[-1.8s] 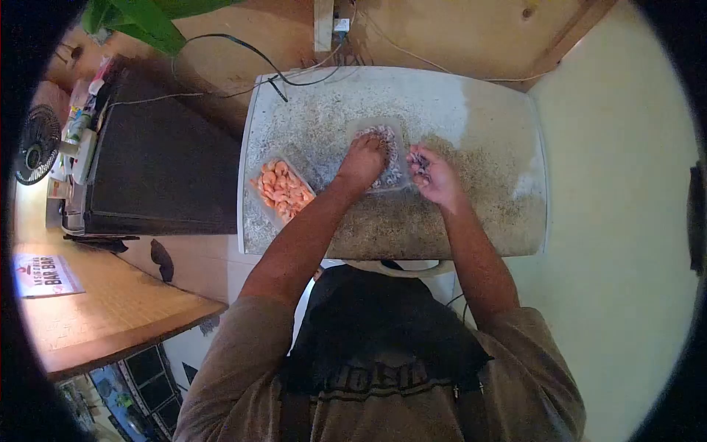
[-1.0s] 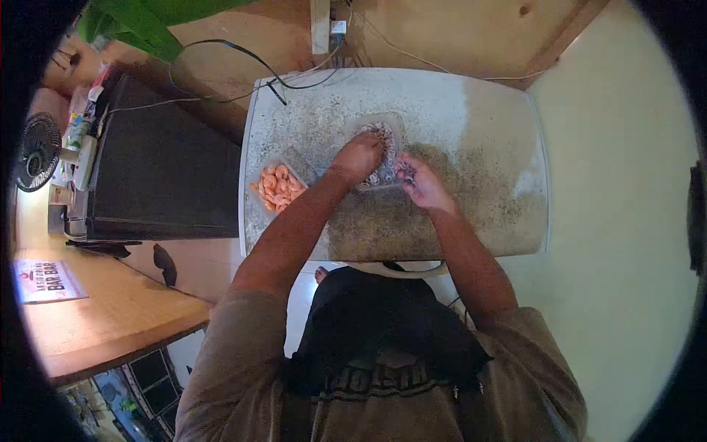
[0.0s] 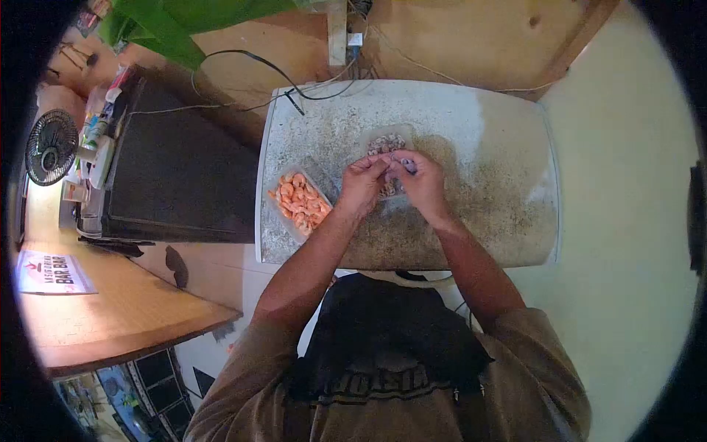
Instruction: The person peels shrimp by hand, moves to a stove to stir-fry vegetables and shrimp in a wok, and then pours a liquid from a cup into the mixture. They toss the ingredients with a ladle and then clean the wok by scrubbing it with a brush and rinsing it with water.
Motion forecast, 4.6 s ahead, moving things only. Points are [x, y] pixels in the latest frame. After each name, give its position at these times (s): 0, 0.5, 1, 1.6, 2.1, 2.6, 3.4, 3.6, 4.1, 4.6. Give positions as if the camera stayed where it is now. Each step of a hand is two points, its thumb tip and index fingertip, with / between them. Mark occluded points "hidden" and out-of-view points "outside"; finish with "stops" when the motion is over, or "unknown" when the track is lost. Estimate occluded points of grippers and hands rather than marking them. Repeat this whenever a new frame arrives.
handful of squid pieces: [407, 166] [402, 148] [408, 159] [409, 169] [409, 168] [412, 173] [398, 163] [398, 164] [424, 173] [306, 250]
left hand: [385, 158]/[390, 156] [387, 145]/[381, 149] [397, 149]/[396, 147] [383, 175]/[385, 165] [381, 164]/[375, 161] [385, 164]/[379, 162] [395, 168]/[383, 164] [396, 172]/[384, 169] [392, 165]/[393, 159] [245, 271]/[247, 270]
right hand: [395, 165]/[397, 154] [392, 153]/[391, 144] [405, 142]/[397, 141] [404, 154]/[401, 156] [405, 152]/[399, 151] [407, 154]/[403, 153] [397, 162]/[396, 158] [399, 164]/[399, 162] [419, 154]/[419, 156] [295, 240]/[298, 240]

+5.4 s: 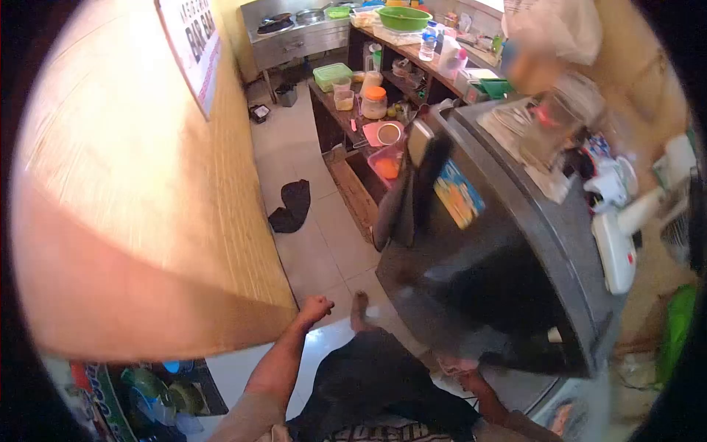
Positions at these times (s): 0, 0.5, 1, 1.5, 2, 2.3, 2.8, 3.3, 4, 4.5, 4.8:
handful of squid pieces: hidden hidden hidden hidden [305, 50] [307, 34] hidden hidden hidden hidden hidden
long metal ladle with wooden grip: hidden hidden hidden hidden hidden [276, 21] [276, 21] [276, 21] [275, 20] [289, 6] [285, 11]
left hand: [332, 305]/[327, 312] [291, 215]/[287, 220] [267, 158]/[261, 159] [268, 114]/[263, 118] [281, 89]/[280, 98] [282, 69]/[283, 79] [283, 41]/[286, 48] [282, 36]/[287, 40] [284, 30]/[288, 37] [280, 37]/[286, 40] [281, 28]/[283, 35]
right hand: [456, 378]/[456, 378] [415, 327]/[414, 330] [341, 269]/[341, 275] [343, 193]/[344, 200] [304, 49]/[305, 51] [306, 34]/[306, 35] [289, 3]/[290, 4] [278, 13]/[279, 14] [276, 23]/[277, 20] [294, 3]/[293, 4] [289, 11]/[289, 11]

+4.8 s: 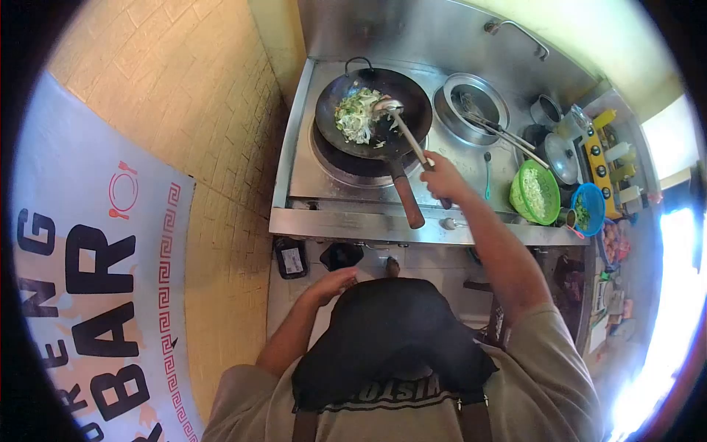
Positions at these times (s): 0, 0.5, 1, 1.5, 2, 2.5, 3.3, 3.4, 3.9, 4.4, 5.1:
long metal ladle with wooden grip: [412, 143] [418, 145] [432, 143] [421, 126] [406, 117] [422, 156] [432, 136] [445, 148] [409, 122] [399, 121] [408, 140]
left hand: [357, 271]/[358, 270] [422, 198]/[419, 202] [416, 247]/[422, 238] [348, 240]/[359, 235] [343, 217]/[353, 213] unknown
right hand: [424, 179]/[424, 154] [436, 177]/[431, 154] [461, 173]/[452, 154] [450, 146]/[442, 135] [431, 154]/[425, 135] [464, 187]/[453, 171] [475, 165]/[461, 150] [487, 174]/[472, 158] [426, 141]/[421, 135] [429, 154]/[421, 138] [440, 171]/[431, 155]

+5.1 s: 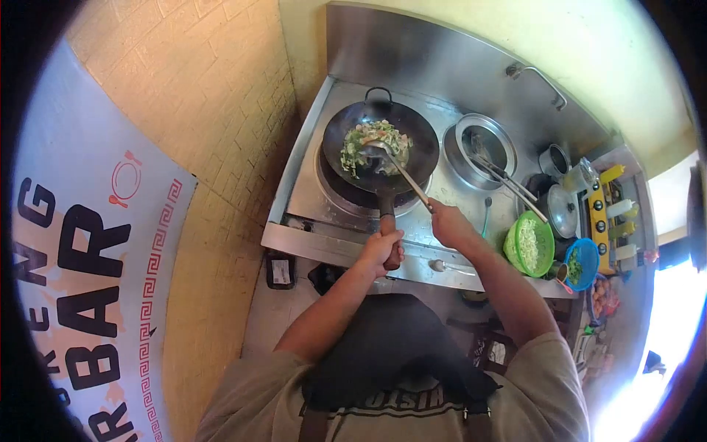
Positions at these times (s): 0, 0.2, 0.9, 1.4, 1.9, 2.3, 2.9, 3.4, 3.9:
long metal ladle with wooden grip: [410, 180] [403, 194] [428, 184] [445, 188] [438, 187] [391, 162] [412, 204] [410, 160] [426, 184]
right hand: [435, 216]/[430, 199] [428, 225]/[421, 212] [457, 219]/[450, 203] [475, 221]/[468, 210] [468, 222]/[462, 202] [415, 193]/[408, 173] [449, 238]/[438, 218] [426, 182]/[420, 171] [463, 220]/[452, 202]

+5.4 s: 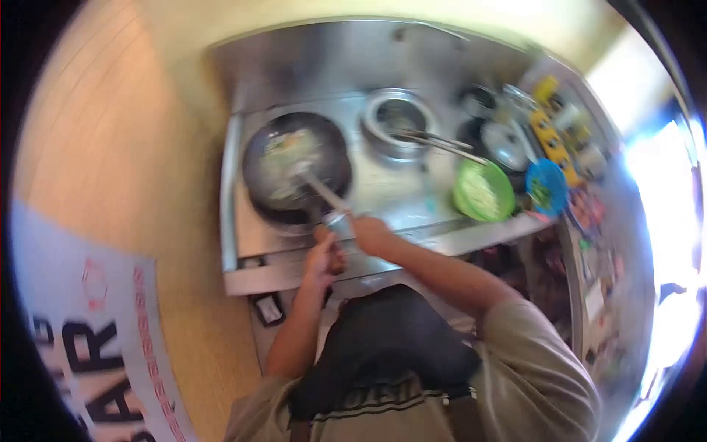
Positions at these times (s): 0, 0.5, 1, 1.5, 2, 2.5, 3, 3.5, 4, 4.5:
long metal ladle with wooden grip: [328, 196] [331, 214] stops
stainless steel cup: [525, 205] [525, 205] [526, 205] [471, 143] [274, 157] [252, 152] [257, 142] [254, 137] [303, 149] [535, 190]
pink plastic spoon: [540, 217] [540, 217] [537, 213] [481, 157] [285, 151] [281, 159] [286, 160] [285, 157] [438, 181] [542, 208]
left hand: [331, 233]/[335, 241] [503, 230]/[500, 224] [527, 211]/[517, 217] [478, 159]/[459, 166] [278, 174]/[263, 177] [264, 178]/[249, 176] [260, 171]/[247, 165] [261, 166]/[248, 160] [304, 163]/[307, 172] [531, 194]/[530, 204]
right hand: [357, 234]/[351, 216] [545, 214]/[551, 210] [547, 218]/[544, 216] [506, 158]/[497, 153] [307, 151]/[300, 148] [297, 161]/[292, 156] [299, 158]/[294, 156] [303, 158]/[296, 154] [341, 148]/[341, 136] [567, 275]/[569, 272]

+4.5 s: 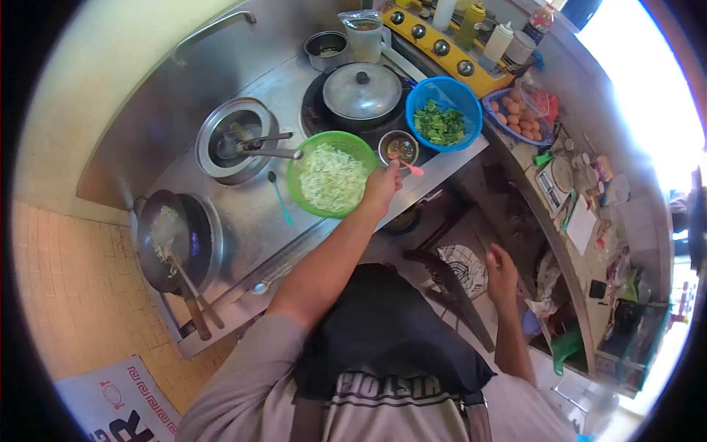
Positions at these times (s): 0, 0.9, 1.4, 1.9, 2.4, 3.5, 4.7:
long metal ladle with wooden grip: [192, 287] [192, 287] [182, 272] [178, 275] [158, 262] [169, 282] [157, 278]
left hand: [393, 159]/[401, 169] [241, 340]/[256, 341] [198, 314]/[205, 314] [198, 310]/[200, 310] [193, 314]/[197, 317] [191, 314]/[194, 316] [187, 320]/[189, 321]
right hand: [487, 258]/[493, 247] [207, 316]/[207, 293] [206, 296]/[198, 281] [197, 291]/[192, 277] [174, 279]/[167, 266] [186, 296]/[179, 284] [169, 288]/[163, 273]

